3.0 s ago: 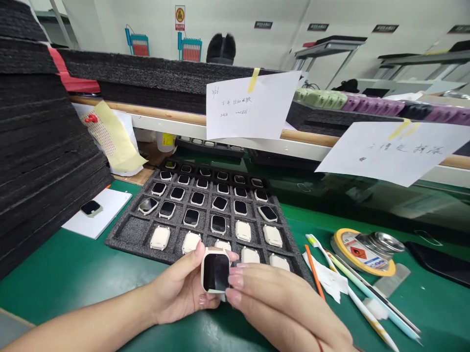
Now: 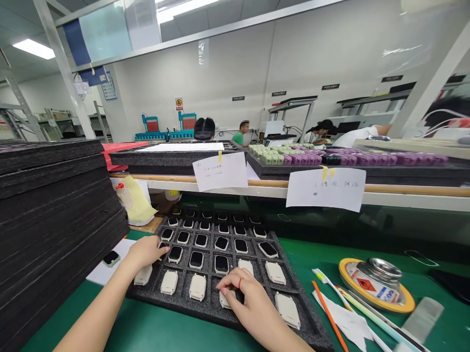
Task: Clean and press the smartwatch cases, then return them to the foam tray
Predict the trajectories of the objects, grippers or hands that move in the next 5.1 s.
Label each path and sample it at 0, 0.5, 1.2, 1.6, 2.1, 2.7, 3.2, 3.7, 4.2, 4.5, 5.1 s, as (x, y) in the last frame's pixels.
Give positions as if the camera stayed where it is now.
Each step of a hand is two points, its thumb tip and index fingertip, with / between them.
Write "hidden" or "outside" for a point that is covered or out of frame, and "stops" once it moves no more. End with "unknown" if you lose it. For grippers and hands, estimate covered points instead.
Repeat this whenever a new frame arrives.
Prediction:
bunch of cream smartwatch cases: hidden hidden (173, 243) (165, 253) (169, 254) (176, 255) (206, 293) (222, 290) (225, 290) stops
left hand: (168, 243)/(159, 248) (180, 246)/(180, 250) (181, 246)/(175, 245) (171, 241)/(174, 244) (175, 242)/(175, 244) (180, 241)/(180, 246) (215, 283)/(222, 283) (212, 257)/(228, 274) (216, 264)/(228, 282) stops
right hand: (225, 286)/(219, 292) (227, 281)/(218, 271) (223, 275)/(213, 257) (221, 272)/(214, 257) (213, 265)/(203, 252) (202, 272)/(199, 252) (214, 312)/(201, 268) (215, 301)/(211, 268) (213, 307)/(215, 261) (212, 311)/(217, 257) (210, 311)/(220, 251)

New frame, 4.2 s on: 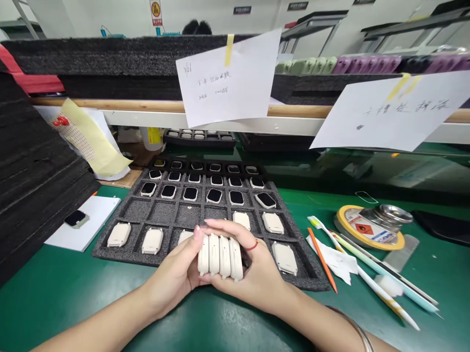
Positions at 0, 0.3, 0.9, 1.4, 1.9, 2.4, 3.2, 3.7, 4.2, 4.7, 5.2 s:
bunch of cream smartwatch cases: (220, 256) (221, 259) (220, 262) (213, 264) (210, 261) (198, 251) (198, 257) (202, 261) (200, 260) (200, 256) (198, 263)
white cleaning wipe: (337, 262) (337, 262) (337, 262) (337, 262) (337, 262) (323, 235) (386, 208) (294, 220) (213, 253) (214, 256) (321, 251)
orange stick tool: (322, 260) (322, 260) (322, 260) (322, 260) (322, 260) (333, 265) hidden hidden hidden hidden hidden
left hand: (209, 228)/(223, 244) (209, 233)/(224, 243) (209, 234)/(223, 244) (241, 300)/(216, 233) (237, 290)/(212, 234) (227, 266)/(197, 210) (221, 271)/(205, 236) (220, 283)/(211, 245) (221, 282)/(211, 247) (221, 277)/(209, 246) (223, 282)/(203, 237)
right hand: (204, 274)/(207, 223) (202, 277)/(210, 217) (201, 280)/(215, 210) (201, 275)/(205, 210) (198, 280)/(210, 206) (312, 233)/(298, 230) (392, 202)/(401, 206) (306, 216)/(303, 218) (218, 261)/(214, 267) (218, 259)/(215, 267) (310, 225)/(311, 236)

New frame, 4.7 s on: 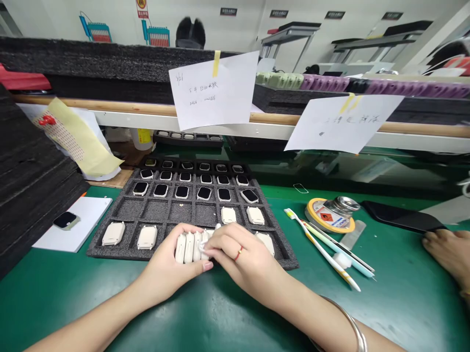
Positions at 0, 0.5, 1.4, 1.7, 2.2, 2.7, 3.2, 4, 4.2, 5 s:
bunch of cream smartwatch cases: (193, 247) (192, 253) (205, 268) (210, 269) (208, 269) (206, 270) (197, 273) (208, 267) (212, 267) (197, 261)
white cleaning wipe: (206, 244) (293, 235) (306, 244) stops
left hand: (212, 263)/(201, 238) (214, 267)/(196, 230) (191, 243)/(214, 247) (196, 241)/(216, 246) (195, 238)/(214, 243) (208, 261)/(214, 251) (223, 290)/(213, 254) (220, 301)/(209, 228) (228, 322)/(194, 215) (223, 284)/(209, 247)
right hand: (210, 247)/(207, 254) (285, 215)/(286, 224) (189, 295)/(194, 223) (192, 299)/(201, 221) (192, 294)/(200, 218) (191, 293)/(198, 217) (228, 268)/(202, 211) (187, 301)/(201, 211) (191, 297)/(210, 207) (194, 275)/(196, 216)

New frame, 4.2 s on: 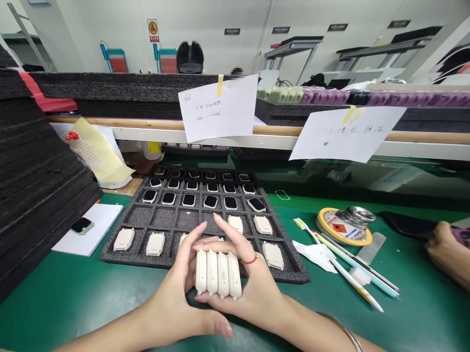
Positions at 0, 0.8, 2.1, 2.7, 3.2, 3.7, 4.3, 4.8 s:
bunch of cream smartwatch cases: (218, 274) (204, 268) (219, 273) (215, 278) (212, 280) (205, 278) (207, 275) (205, 270)
white cleaning wipe: (316, 255) (316, 255) (316, 255) (316, 255) (316, 255) (316, 255) (265, 231) (261, 250)
left hand: (235, 329)/(201, 222) (229, 292)/(216, 254) (204, 254)/(220, 263) (220, 278)/(222, 257) (222, 279)/(220, 258) (228, 290)/(215, 255) (230, 297)/(214, 255) (228, 295)/(212, 259)
right hand: (198, 303)/(217, 214) (201, 282)/(203, 223) (200, 294)/(212, 221) (203, 291)/(207, 229) (200, 294)/(205, 231) (196, 295)/(202, 233) (267, 240)/(254, 229) (265, 245)/(263, 248)

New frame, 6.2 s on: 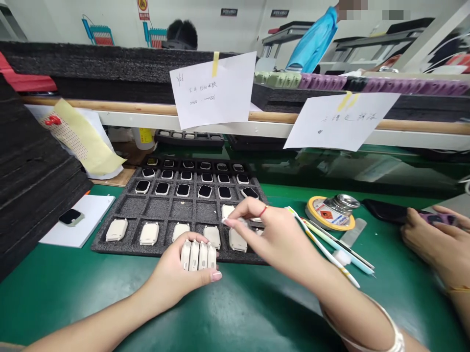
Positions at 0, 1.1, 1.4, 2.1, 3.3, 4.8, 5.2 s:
bunch of cream smartwatch cases: (198, 256) (201, 275) (203, 278) (209, 269) (201, 276) hidden (193, 266)
white cleaning wipe: (229, 222) (298, 236) stops
left hand: (221, 274)/(206, 245) (221, 287)/(209, 253) (223, 291)/(213, 257) (228, 309)/(202, 220) (218, 290)/(219, 256) unknown
right hand: (232, 217)/(233, 223) (213, 224)/(189, 234) (210, 242)/(188, 233) (193, 288)/(208, 210) (216, 224)/(207, 220) (226, 240)/(231, 243) (195, 302)/(199, 239)

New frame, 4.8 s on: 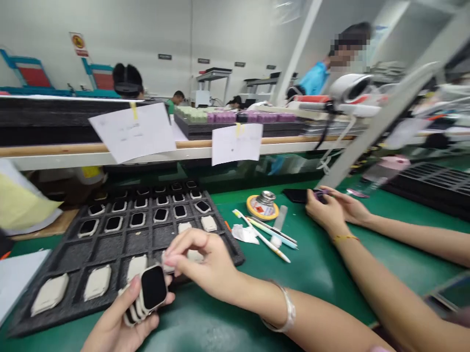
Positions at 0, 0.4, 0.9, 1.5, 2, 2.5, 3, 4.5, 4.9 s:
bunch of cream smartwatch cases: hidden (136, 305) (133, 311) (137, 307) (129, 312) (129, 310) (127, 316) (135, 305) (137, 307)
cream smartwatch case: hidden (139, 302) (136, 308) (139, 303) (135, 304) (135, 302) (139, 300) (146, 244) (146, 244)
right hand: (162, 266)/(170, 266) (141, 346)/(136, 274) (142, 339)/(133, 279) (146, 330)/(137, 274) (168, 307)/(140, 315) (151, 329)/(134, 324) (148, 326)/(137, 275) (142, 318)/(143, 309) (149, 291)/(151, 299)

